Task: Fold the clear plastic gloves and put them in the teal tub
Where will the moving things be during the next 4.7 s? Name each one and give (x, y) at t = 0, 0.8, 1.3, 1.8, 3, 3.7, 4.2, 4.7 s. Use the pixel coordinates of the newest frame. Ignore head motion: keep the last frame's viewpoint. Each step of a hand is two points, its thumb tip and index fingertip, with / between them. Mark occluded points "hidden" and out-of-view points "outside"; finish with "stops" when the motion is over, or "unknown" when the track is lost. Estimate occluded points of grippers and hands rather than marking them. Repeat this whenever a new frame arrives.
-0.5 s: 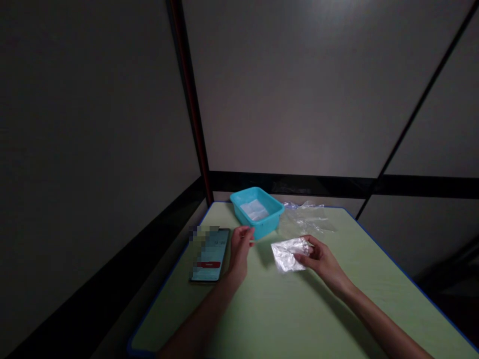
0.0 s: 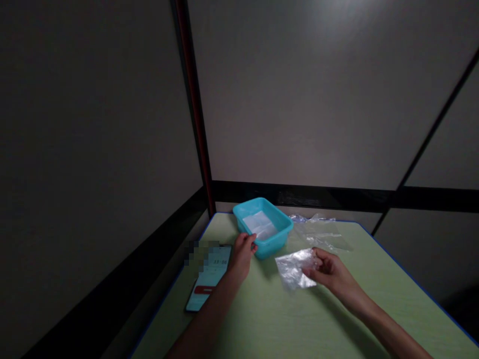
clear plastic glove: (297, 269) (271, 248) (275, 250) (258, 232) stops
teal plastic tub: (263, 226) (276, 243) (281, 248) (261, 236) (255, 228) stops
clear plastic glove: (310, 236) hidden hidden (315, 250) (332, 315) (308, 334) (307, 329) (303, 335)
left hand: (257, 235)/(251, 240) (264, 262)/(258, 267) (266, 264)/(260, 269) (253, 245)/(246, 250) (310, 299)/(307, 301) (265, 281)/(265, 288) (260, 268)/(261, 273) (307, 322)/(299, 285)
right hand: (302, 269)/(307, 267) (276, 227)/(272, 228) (289, 246)/(273, 237) (315, 239)/(311, 236) (344, 288)/(339, 283) (345, 307)/(341, 294) (341, 294)/(351, 315) (304, 310)/(293, 282)

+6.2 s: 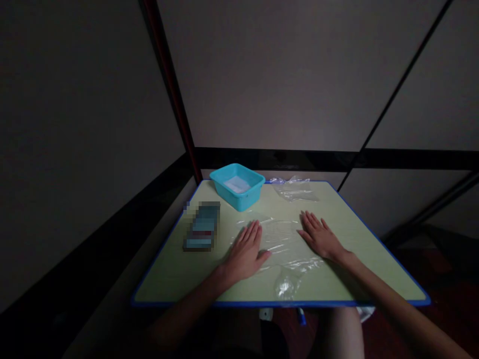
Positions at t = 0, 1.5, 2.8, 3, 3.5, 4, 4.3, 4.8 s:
clear plastic glove: (280, 248) (280, 247) (280, 243) (280, 245) (268, 248) (271, 251) (271, 251) (276, 248)
left hand: (271, 257)/(264, 231) (277, 259)/(282, 264) (287, 285)/(287, 253) (273, 253)/(273, 233) (243, 219)/(245, 213) (262, 238)/(265, 226) (268, 253)/(266, 232) (265, 252)/(260, 227)
right hand: (299, 233)/(301, 217) (322, 260)/(310, 245) (324, 283)/(319, 249) (316, 260)/(309, 235) (269, 224)/(260, 211) (276, 228)/(265, 218) (273, 245)/(266, 223) (303, 239)/(294, 221)

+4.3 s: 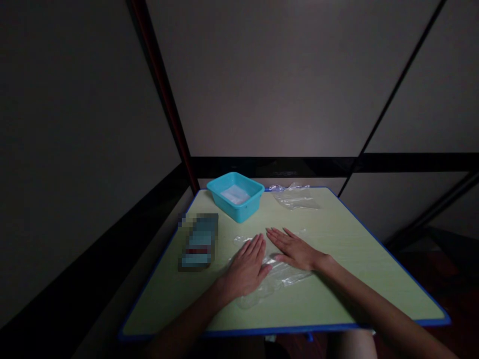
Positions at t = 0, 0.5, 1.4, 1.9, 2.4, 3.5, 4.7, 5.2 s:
clear plastic glove: (273, 265) (279, 261) (282, 266) (284, 269) (285, 270) (284, 267) (284, 257) (280, 248)
left hand: (271, 268)/(268, 244) (267, 267)/(261, 239) (287, 240)/(283, 221) (282, 301)/(275, 257) (264, 281)/(271, 255) (265, 278)/(278, 266) (273, 266)/(275, 273) (270, 251)/(270, 253)
right hand: (276, 259)/(267, 234) (307, 251)/(296, 231) (319, 337)/(293, 290) (299, 279)/(287, 245) (323, 297)/(306, 282) (313, 283)/(298, 268) (311, 270)/(304, 279) (297, 249)/(298, 250)

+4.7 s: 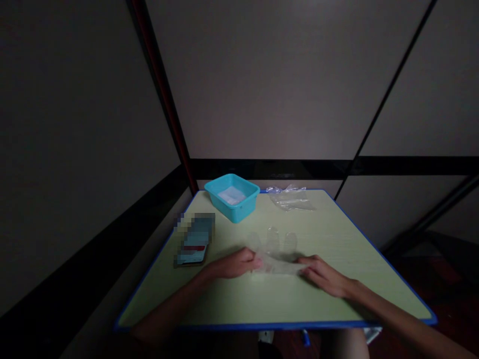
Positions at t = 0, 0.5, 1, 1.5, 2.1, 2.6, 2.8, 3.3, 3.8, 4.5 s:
clear plastic glove: (275, 256) (273, 248) (274, 247) (272, 248) (270, 250) (266, 248) (266, 248) (270, 249) (269, 244) (269, 262)
left hand: (264, 265)/(267, 272) (262, 250)/(264, 253) (258, 251)/(252, 240) (252, 262)/(244, 234) (248, 251)/(250, 235) (262, 260)/(259, 238) (261, 261)/(257, 239) (253, 285)/(262, 253) (248, 258)/(255, 254) (271, 225)/(273, 219)
right hand: (300, 269)/(295, 278) (289, 249)/(290, 250) (300, 260)/(302, 242) (298, 259)/(298, 243) (292, 248)/(284, 238) (270, 252)/(272, 232) (270, 254)/(272, 234) (292, 270)/(292, 270) (294, 249)/(292, 253) (297, 274)/(302, 273)

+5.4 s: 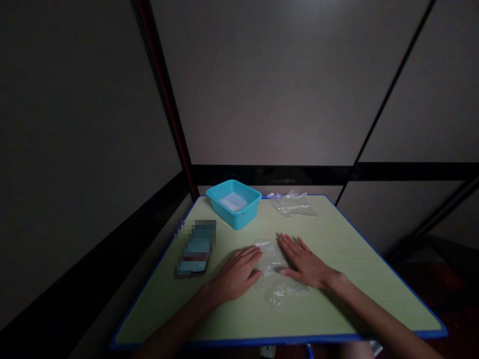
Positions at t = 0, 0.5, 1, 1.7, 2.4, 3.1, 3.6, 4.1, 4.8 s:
clear plastic glove: (275, 271) (275, 269) (278, 269) (276, 268) (276, 267) (274, 257) (272, 251) (275, 251) (277, 252)
left hand: (259, 274)/(265, 256) (256, 275)/(262, 258) (287, 279)/(279, 245) (257, 248)/(267, 253) (261, 254)/(268, 262) (254, 253)/(256, 260) (255, 244)/(251, 243) (251, 244)/(249, 237) (291, 268)/(278, 241)
right hand: (282, 274)/(277, 240) (282, 276)/(278, 243) (280, 274)/(277, 244) (311, 292)/(301, 283) (309, 286)/(297, 279) (295, 260)/(296, 265) (294, 250)/(292, 234) (301, 241)/(299, 228) (282, 256)/(278, 238)

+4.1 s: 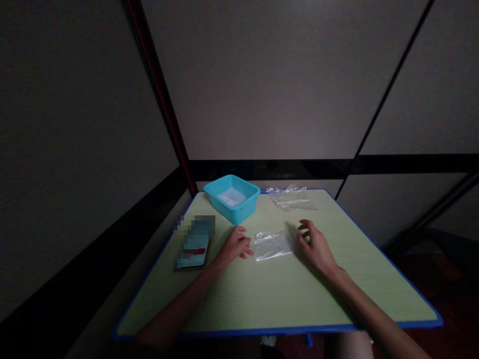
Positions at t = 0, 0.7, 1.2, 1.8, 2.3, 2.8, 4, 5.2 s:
left hand: (249, 239)/(247, 232) (289, 262)/(276, 235) (275, 265)/(264, 236) (250, 246)/(253, 226) (269, 304)/(283, 274) (270, 297)/(277, 262) (259, 254)/(260, 240) (266, 262)/(269, 241)
right hand: (299, 235)/(297, 222) (280, 250)/(277, 232) (281, 250)/(277, 232) (298, 256)/(290, 239) (295, 273)/(295, 274) (290, 269)/(290, 273) (273, 242)/(280, 246) (267, 264)/(262, 237)

